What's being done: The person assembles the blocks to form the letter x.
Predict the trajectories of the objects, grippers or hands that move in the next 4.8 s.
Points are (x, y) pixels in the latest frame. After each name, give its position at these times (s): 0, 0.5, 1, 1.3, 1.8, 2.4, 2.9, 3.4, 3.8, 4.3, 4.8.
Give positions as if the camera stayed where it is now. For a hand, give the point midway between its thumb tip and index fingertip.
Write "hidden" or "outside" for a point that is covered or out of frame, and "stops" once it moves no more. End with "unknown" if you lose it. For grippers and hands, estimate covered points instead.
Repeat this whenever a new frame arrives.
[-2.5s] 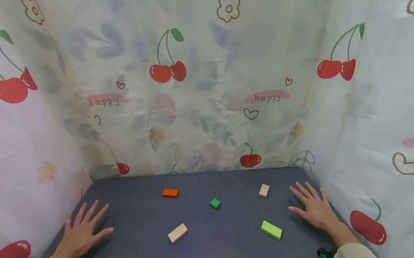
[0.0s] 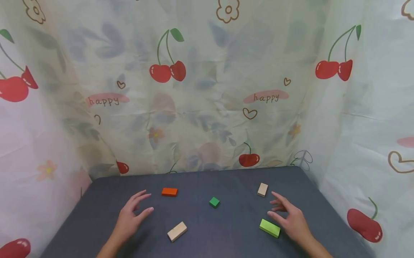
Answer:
lime green rectangular block: (270, 228) (270, 228) (270, 228) (270, 228) (270, 228) (269, 228) (270, 227) (269, 224) (267, 221) (263, 213) (261, 210)
left hand: (155, 198) (174, 196) (188, 196) (194, 196) (203, 195) (210, 195) (213, 196) stops
right hand: (267, 199) (261, 201) (259, 204) (259, 208) (260, 215) (263, 221) (264, 223) (264, 221) (261, 218) (257, 210) (255, 208)

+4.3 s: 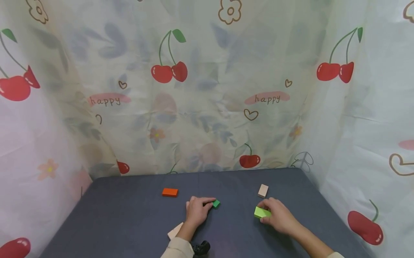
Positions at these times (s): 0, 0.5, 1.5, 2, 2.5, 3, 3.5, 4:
lime green rectangular block: (263, 214) (262, 212) (255, 214) (245, 214) (238, 212) (233, 212) (230, 211) (227, 211)
right hand: (257, 212) (255, 209) (248, 210) (240, 210) (232, 209) (228, 207) (225, 206) (222, 206)

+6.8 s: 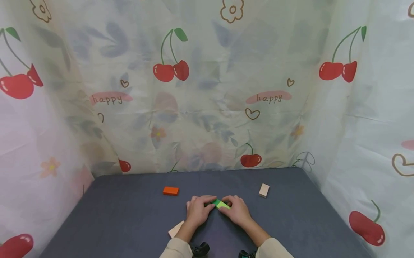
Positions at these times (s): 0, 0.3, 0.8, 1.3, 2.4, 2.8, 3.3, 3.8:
left hand: (215, 198) (217, 202) (219, 208) (222, 209) stops
right hand: (221, 201) (224, 197) (230, 197) (233, 195) (237, 185) (242, 185) (246, 186) (252, 190)

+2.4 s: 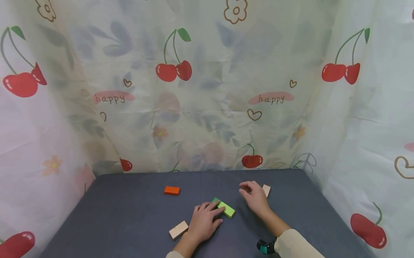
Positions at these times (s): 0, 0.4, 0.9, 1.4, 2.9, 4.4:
short natural wood block: (267, 190) (267, 190) hidden hidden (263, 196) (258, 195)
right hand: (239, 186) (243, 186) (248, 187) (253, 190) (258, 193) (253, 193)

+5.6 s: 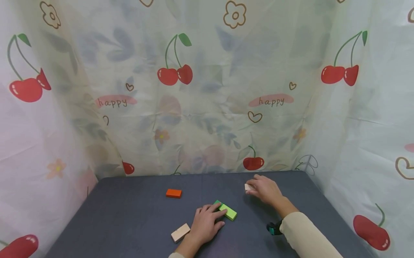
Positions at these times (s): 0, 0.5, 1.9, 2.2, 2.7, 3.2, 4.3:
short natural wood block: (249, 188) (244, 190) (229, 199) (228, 200) (226, 200) stops
right hand: (245, 187) (240, 188) (226, 198) (225, 198) (226, 197) (224, 195) (222, 195)

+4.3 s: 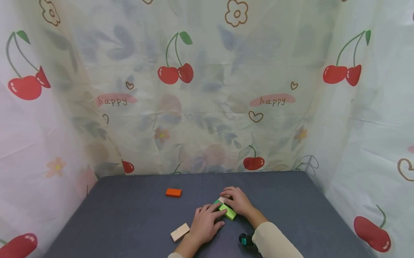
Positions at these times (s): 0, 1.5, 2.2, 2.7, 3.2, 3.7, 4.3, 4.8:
left hand: (226, 213) (225, 213) (224, 210) (219, 207) (211, 204) (202, 209) (197, 216) (192, 223)
right hand: (222, 195) (225, 202) (225, 201) (222, 202) stops

